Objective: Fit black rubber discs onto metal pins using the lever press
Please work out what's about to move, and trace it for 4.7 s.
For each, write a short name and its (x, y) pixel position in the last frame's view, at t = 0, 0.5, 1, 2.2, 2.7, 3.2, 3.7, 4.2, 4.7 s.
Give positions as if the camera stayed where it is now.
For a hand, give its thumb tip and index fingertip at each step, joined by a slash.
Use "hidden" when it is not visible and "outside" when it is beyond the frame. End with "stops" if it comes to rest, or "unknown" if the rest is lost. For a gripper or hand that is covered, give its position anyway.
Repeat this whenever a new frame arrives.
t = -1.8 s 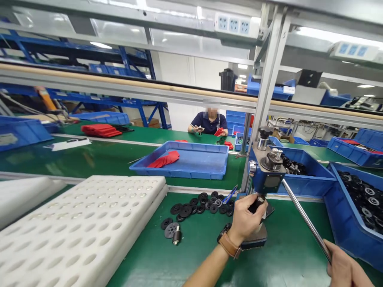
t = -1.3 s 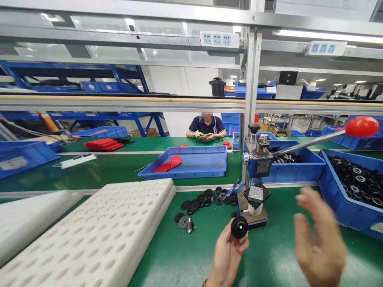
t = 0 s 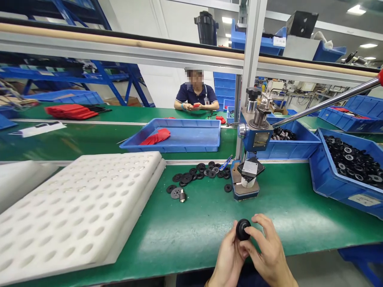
assembled black disc and metal pin: (243, 230) (244, 231) (267, 195) hidden hidden hidden hidden hidden hidden
metal pin with white tip: (182, 195) (182, 195) (182, 195) (151, 224) (189, 215) (199, 224) (196, 223) (190, 223) (192, 223)
flat black perforated disc: (176, 193) (176, 193) (176, 193) (173, 197) (196, 203) (203, 216) (199, 220) (193, 219) (195, 220)
black rubber wheel disc: (228, 187) (228, 187) (228, 187) (228, 187) (228, 187) (228, 187) (228, 187) (228, 187) (232, 198)
right hand: (250, 238)/(247, 232) (251, 242)/(257, 215) (272, 195)/(270, 187) (168, 203)/(167, 198) (198, 202)/(191, 199) (210, 209)/(202, 203) (197, 186)/(193, 175) (194, 190)/(190, 187) (224, 199)/(217, 189)

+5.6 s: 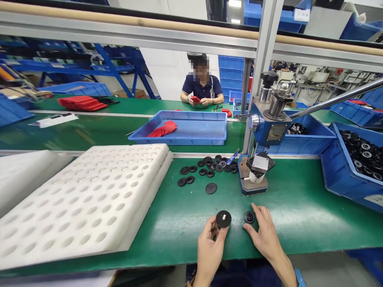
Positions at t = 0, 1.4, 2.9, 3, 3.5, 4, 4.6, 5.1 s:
metal pin with white tip: (223, 221) (235, 236) (247, 242) (247, 244) hidden hidden hidden hidden
flat black perforated disc: (223, 218) (238, 229) (249, 241) (249, 242) (247, 245) stops
black rubber wheel disc: (250, 217) (242, 230) (255, 241) (256, 243) (253, 245) (253, 246) (250, 244) (251, 243)
left hand: (227, 223)/(223, 218) (241, 239)/(240, 228) (240, 246)/(251, 239) (240, 246)/(252, 240) (246, 247)/(250, 245) (250, 252)/(249, 245) (250, 254)/(247, 247) (247, 251)/(247, 247)
right hand: (248, 223)/(250, 205) (240, 238)/(239, 226) (254, 251)/(249, 235) (254, 252)/(249, 236) (251, 258)/(248, 238) (249, 257)/(246, 238) (248, 259)/(246, 236) (249, 257)/(248, 236)

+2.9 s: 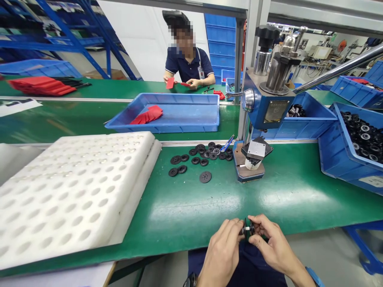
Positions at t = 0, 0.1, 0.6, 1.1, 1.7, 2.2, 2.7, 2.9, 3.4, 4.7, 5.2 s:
steel press lever with red knob: (344, 67) (344, 67) (344, 67) (344, 67) (344, 67) (344, 67) (344, 67) (344, 67) (344, 67) (346, 135) (334, 144)
metal pin with white tip: (243, 230) (243, 231) hidden hidden hidden hidden (253, 245) (253, 244) (246, 206) (256, 141) (258, 138)
flat black perforated disc: (245, 228) (246, 229) (244, 232) (242, 233) (240, 233) (241, 231) (260, 241) (260, 241) (256, 204) (259, 150) (260, 147)
black rubber wheel disc: (251, 229) (252, 230) (248, 235) (247, 237) (245, 236) (246, 234) (265, 241) (263, 241) (260, 205) hidden hidden
left hand: (236, 233)/(248, 226) (236, 233)/(248, 227) (242, 234)/(247, 232) (246, 239)/(245, 232) (246, 240)/(244, 233) (244, 237)/(244, 233) (256, 248)/(257, 245) (253, 246)/(260, 242) (254, 204)/(251, 202) (266, 141)/(262, 145) (266, 141)/(263, 144)
right hand: (250, 237)/(246, 221) (250, 238)/(246, 222) (247, 245)/(244, 227) (246, 245)/(242, 227) (244, 247)/(242, 225) (246, 244)/(244, 225) (274, 221)/(242, 218) (267, 226)/(241, 219) (307, 196)/(274, 177) outside (372, 166)/(355, 182)

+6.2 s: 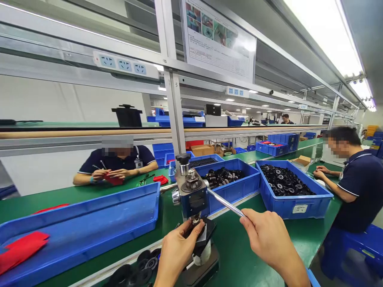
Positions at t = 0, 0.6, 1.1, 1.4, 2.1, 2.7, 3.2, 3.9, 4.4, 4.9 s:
steel press lever with red knob: (232, 207) (231, 212) (229, 210) (230, 214) (242, 208) (230, 162) stops
metal pin with white tip: (195, 223) (195, 225) (195, 224) (195, 226) (187, 235) outside outside outside outside (229, 219)
flat black perforated disc: (198, 232) (198, 233) (196, 233) (197, 233) (184, 246) outside outside outside outside (231, 219)
black rubber wheel disc: hidden hidden hidden hidden hidden outside outside outside outside (232, 219)
left hand: (204, 220)/(201, 222) (202, 221)/(203, 221) (202, 222)/(203, 221) (202, 223)/(203, 220) (196, 231)/(195, 228) outside outside outside outside unknown
right hand: (245, 216)/(247, 226) (242, 221)/(238, 220) (241, 226)/(237, 220) (240, 228)/(236, 223) (259, 219)/(255, 207) outside outside outside outside (234, 209)/(231, 216)

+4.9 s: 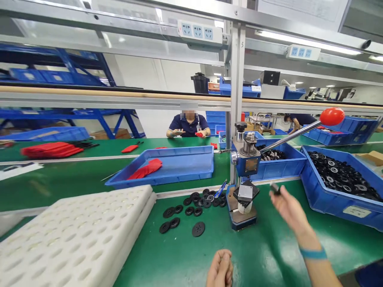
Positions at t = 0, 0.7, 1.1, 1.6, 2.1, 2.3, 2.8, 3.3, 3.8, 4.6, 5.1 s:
flat black perforated disc: (198, 229) (197, 230) (200, 236) (210, 229) (207, 233) (209, 232) (208, 232) (204, 238) (202, 243) (202, 243) (209, 220)
right hand: (281, 182)/(275, 186) (204, 234)/(197, 222) (203, 240)/(197, 235) (207, 229)/(207, 225) (203, 231)/(207, 230) (203, 231)/(208, 229) (202, 231)/(207, 231) (199, 237)/(204, 236) (196, 243)/(201, 241) (195, 244)/(201, 242) (208, 216)/(208, 217)

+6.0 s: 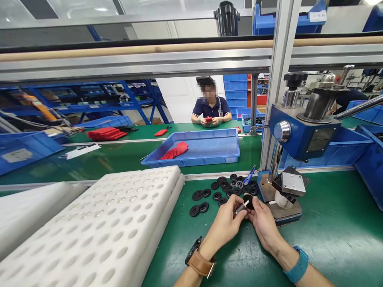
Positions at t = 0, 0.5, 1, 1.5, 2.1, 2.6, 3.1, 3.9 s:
flat black perforated disc: (249, 202) (245, 198) (233, 191) (235, 193) (242, 203) (241, 206) stops
metal pin with white tip: (241, 208) (238, 207) (232, 195) (234, 195) (239, 205) hidden hidden hidden
black rubber wheel disc: hidden hidden hidden hidden (251, 203) (245, 207) stops
left hand: (245, 211)/(245, 208) (243, 209)/(244, 198) (236, 198)/(231, 187) (237, 199)/(234, 187) (242, 208)/(241, 198) (241, 213)/(244, 197) stops
right hand: (254, 196)/(244, 197) (246, 205)/(241, 194) (245, 208)/(246, 192) (253, 212)/(244, 211) (248, 208)/(251, 192) (245, 213)/(240, 196) stops

